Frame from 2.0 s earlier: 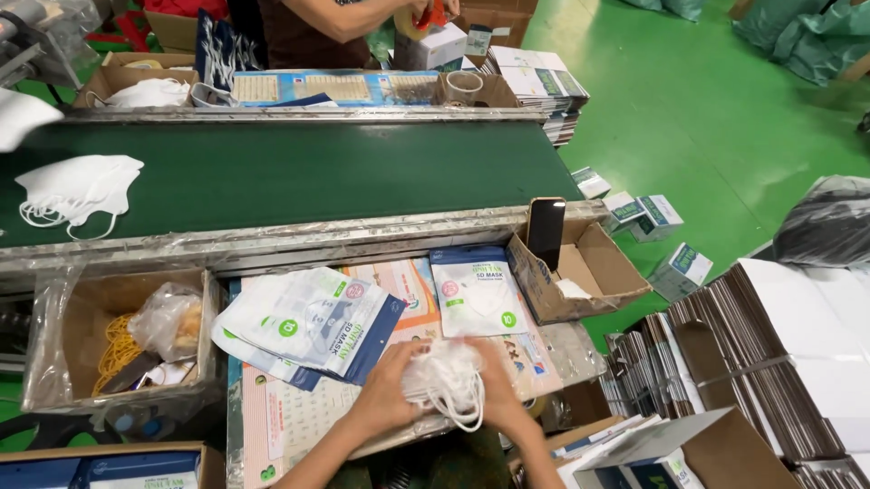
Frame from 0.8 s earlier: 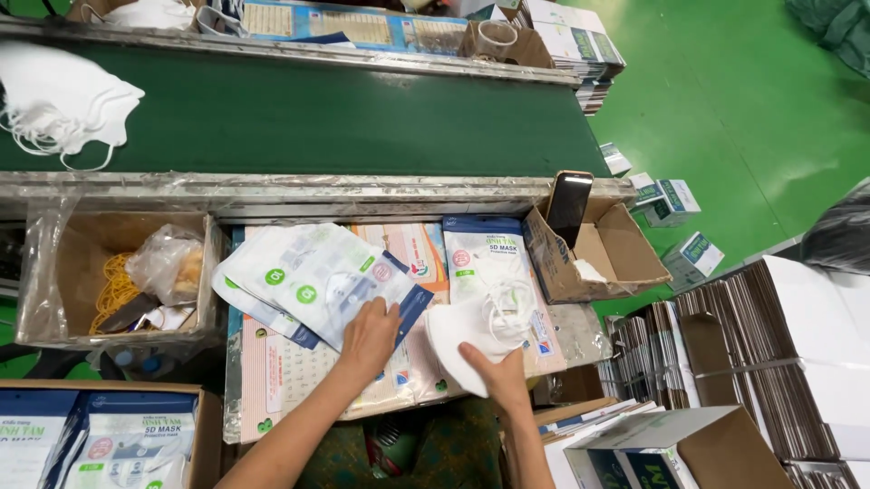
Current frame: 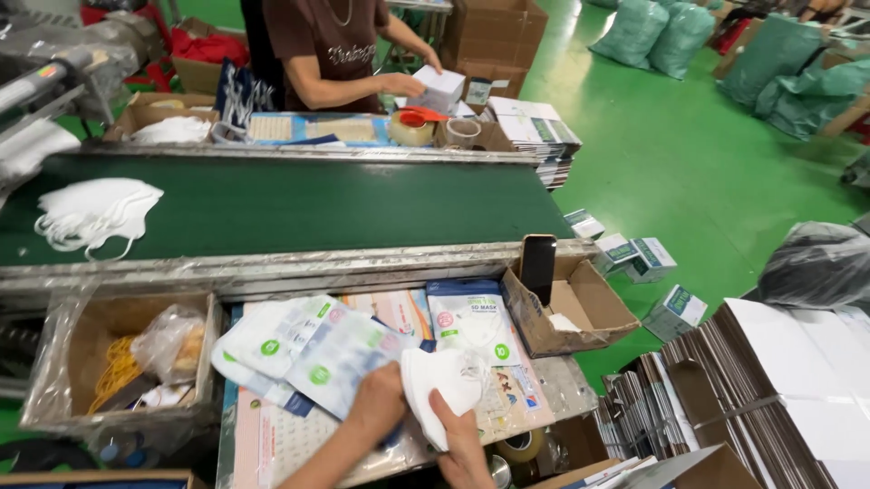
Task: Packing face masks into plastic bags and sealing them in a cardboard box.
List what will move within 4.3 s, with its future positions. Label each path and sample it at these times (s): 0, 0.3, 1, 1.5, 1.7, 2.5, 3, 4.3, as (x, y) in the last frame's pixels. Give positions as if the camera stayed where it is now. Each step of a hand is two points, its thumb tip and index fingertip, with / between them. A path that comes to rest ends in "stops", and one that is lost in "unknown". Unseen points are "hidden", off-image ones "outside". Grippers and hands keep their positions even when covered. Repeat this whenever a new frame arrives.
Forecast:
white and blue mask bag: (348, 364) (386, 387) (435, 416) (451, 405) (440, 407) (468, 318) stops
white and blue mask bag: (288, 334) (288, 334) (288, 334) (288, 334) (288, 334) (344, 350) (374, 339) (365, 341)
left hand: (405, 388)/(411, 377) (429, 385)/(420, 326) (451, 408)/(456, 382) (467, 384)/(468, 379) (447, 355)/(452, 355) (370, 398)/(371, 363) (483, 435)/(481, 391) (411, 396)/(403, 354)
right hand: (430, 399)/(440, 377) (434, 402)/(452, 360) (473, 413)/(466, 398) (477, 390)/(485, 382) (478, 380)/(493, 355) (508, 380)/(507, 386) (478, 416)/(484, 421) (481, 379)/(472, 376)

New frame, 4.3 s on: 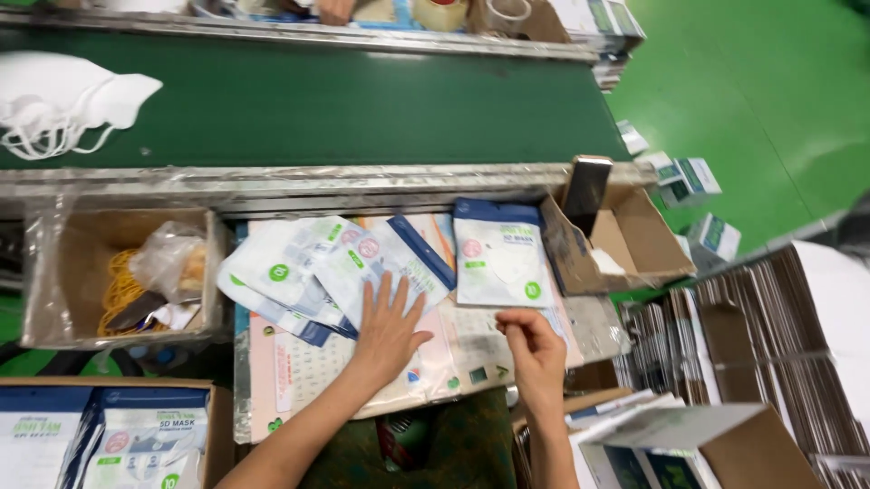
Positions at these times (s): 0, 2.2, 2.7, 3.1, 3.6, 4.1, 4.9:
stack of white face masks: (75, 98) (207, 94) (436, 315) (529, 319) (475, 364) (466, 342) (472, 341)
white and blue mask bag: (383, 273) (330, 274) stops
left hand: (430, 334)/(424, 290) (234, 121)/(223, 101) (423, 309)/(429, 286) (443, 343)/(440, 304) (450, 371)/(448, 307) (471, 379)/(438, 290) (408, 299)/(404, 267)
right hand: (509, 324)/(499, 320) (435, 345)/(444, 350) (458, 310)/(476, 249) (523, 312)/(543, 291) (472, 362)/(528, 306) (447, 362)/(460, 323) (449, 352)/(455, 329)

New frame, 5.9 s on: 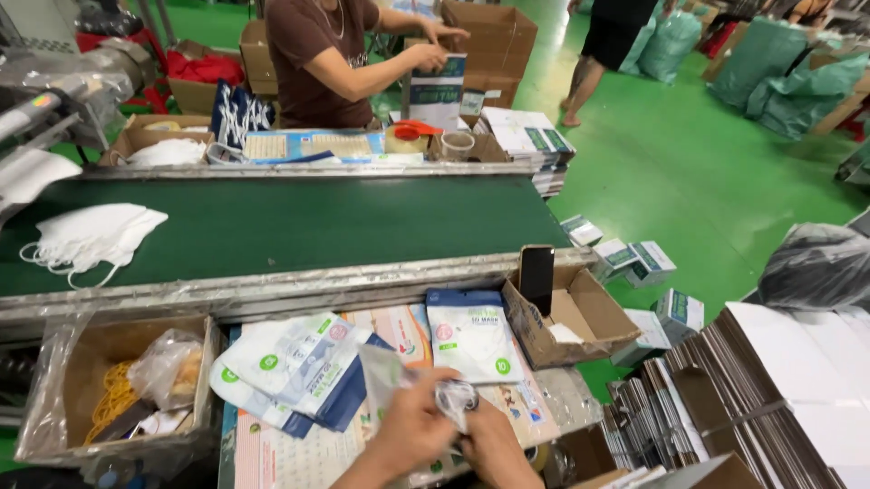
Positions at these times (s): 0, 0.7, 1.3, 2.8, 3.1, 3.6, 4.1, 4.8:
stack of white face masks: (95, 235) (95, 235) (95, 235) (392, 327) (436, 411) (440, 369) (418, 403) (427, 427)
white and blue mask bag: (404, 401) (452, 430) (471, 426) hidden (468, 320) stops
left hand: (438, 414)/(446, 369) (465, 427)/(467, 405) (478, 407)/(477, 397) (375, 334)/(385, 317) (359, 354)/(379, 329) (425, 410)/(415, 388) (436, 443)/(399, 367) (434, 430)/(447, 385)
right hand: (471, 428)/(453, 401) (483, 436)/(476, 419) (492, 413)/(498, 406) (446, 334)/(464, 278) (488, 405)/(478, 357) (453, 407)/(480, 375) (426, 432)/(436, 392) (424, 452)/(419, 415)

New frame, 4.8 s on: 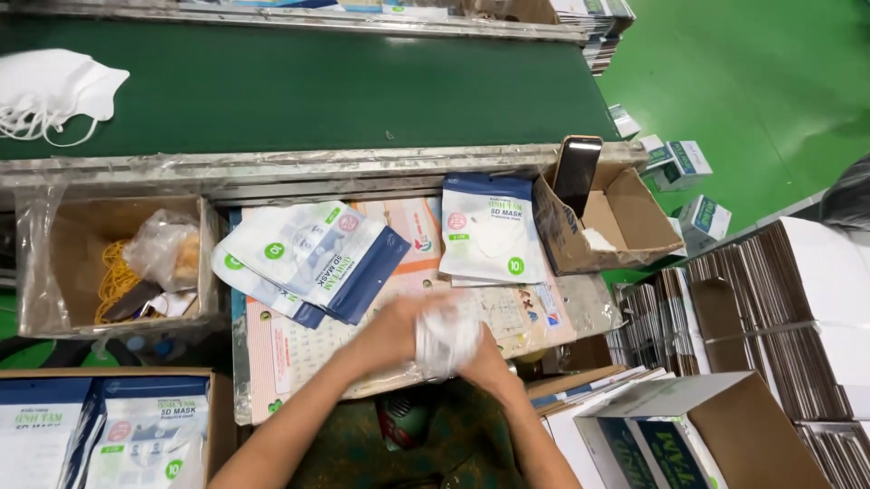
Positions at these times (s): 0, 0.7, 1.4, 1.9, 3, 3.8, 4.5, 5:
stack of white face masks: (446, 337) (457, 312) (481, 282) (519, 295) hidden hidden hidden hidden
white and blue mask bag: (324, 258) (321, 258) (388, 290) (414, 302) (483, 347) (480, 346) (499, 228) (499, 228)
left hand: (451, 338)/(466, 295) (367, 256)/(361, 259) (419, 281)/(419, 279) (432, 295)/(431, 287) (490, 368)/(495, 263) (500, 337)/(495, 327) (468, 280)/(468, 259) (514, 348)/(517, 334)
right hand: (435, 353)/(432, 319) (440, 338)/(450, 308) (440, 289)/(452, 263) (454, 300)/(465, 270) (511, 364)/(509, 351) (507, 339)/(514, 333) (514, 268)/(515, 270) (504, 342)/(512, 347)

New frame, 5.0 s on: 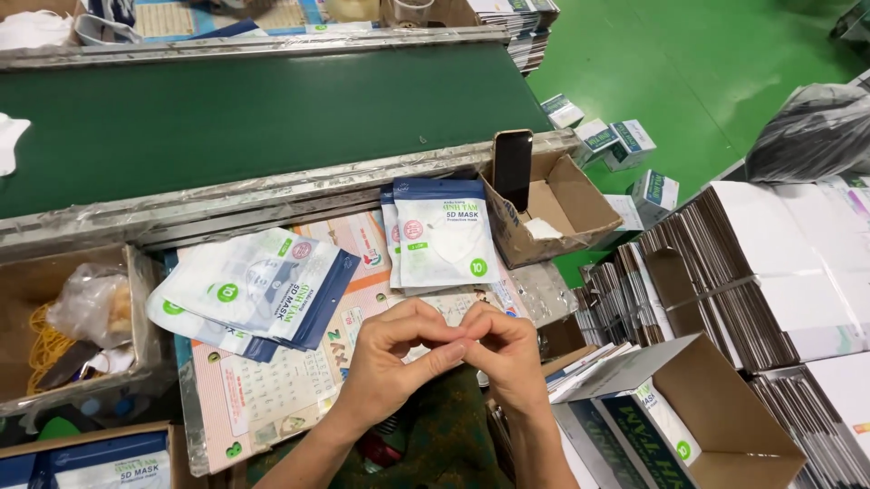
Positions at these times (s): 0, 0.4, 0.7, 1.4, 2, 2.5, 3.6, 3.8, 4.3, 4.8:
stack of white face masks: hidden hidden hidden (110, 138) (110, 138) (110, 138) (110, 138) (110, 138) (88, 135) (183, 112)
left hand: (458, 352)/(460, 337) (455, 361)/(466, 352) (461, 383)/(468, 363) (452, 382)/(464, 361) (445, 371)/(459, 364) (417, 353)/(418, 306) (377, 326)/(367, 286) (384, 331)/(378, 287) (223, 146)/(167, 102) (182, 148)/(172, 128)
right hand: (454, 347)/(463, 350) (470, 357)/(475, 366) (467, 364)/(471, 372) (457, 371)/(462, 374) (447, 369)/(459, 366) (462, 366)/(511, 321) (405, 361)/(416, 327) (416, 345)/(419, 332) (550, 310)/(548, 313) (514, 309)/(520, 297)

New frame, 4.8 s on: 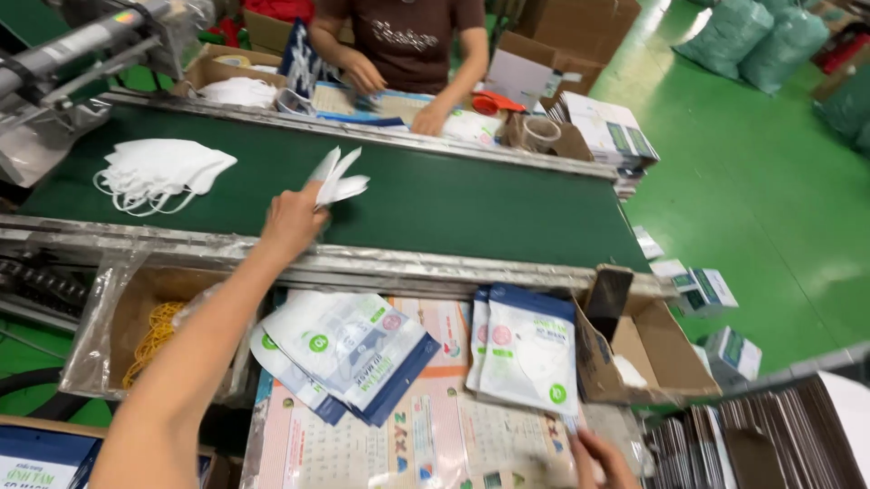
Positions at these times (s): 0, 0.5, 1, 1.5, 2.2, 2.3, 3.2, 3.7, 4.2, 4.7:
stack of white face masks: (333, 179) outside (533, 449) (478, 467) (490, 446) (536, 441) hidden hidden hidden hidden
white and blue mask bag: (357, 349) (357, 349) (357, 349) (357, 349) (357, 349) (357, 353) (371, 399) (396, 434) (489, 474) (513, 488)
left hand: (321, 206)/(320, 189) (426, 413)/(431, 368) (499, 485)/(500, 438) (468, 468)/(463, 418) (452, 413)/(451, 387) (415, 383)/(405, 365) (446, 421)/(440, 418) (431, 397)/(436, 376) outside/(480, 480) (512, 470)/(511, 456)
right hand: (575, 445)/(584, 433) (554, 460)/(544, 405) (530, 442)/(548, 424) (466, 456)/(476, 413) (466, 458)/(468, 430) (495, 448)/(503, 425) unknown

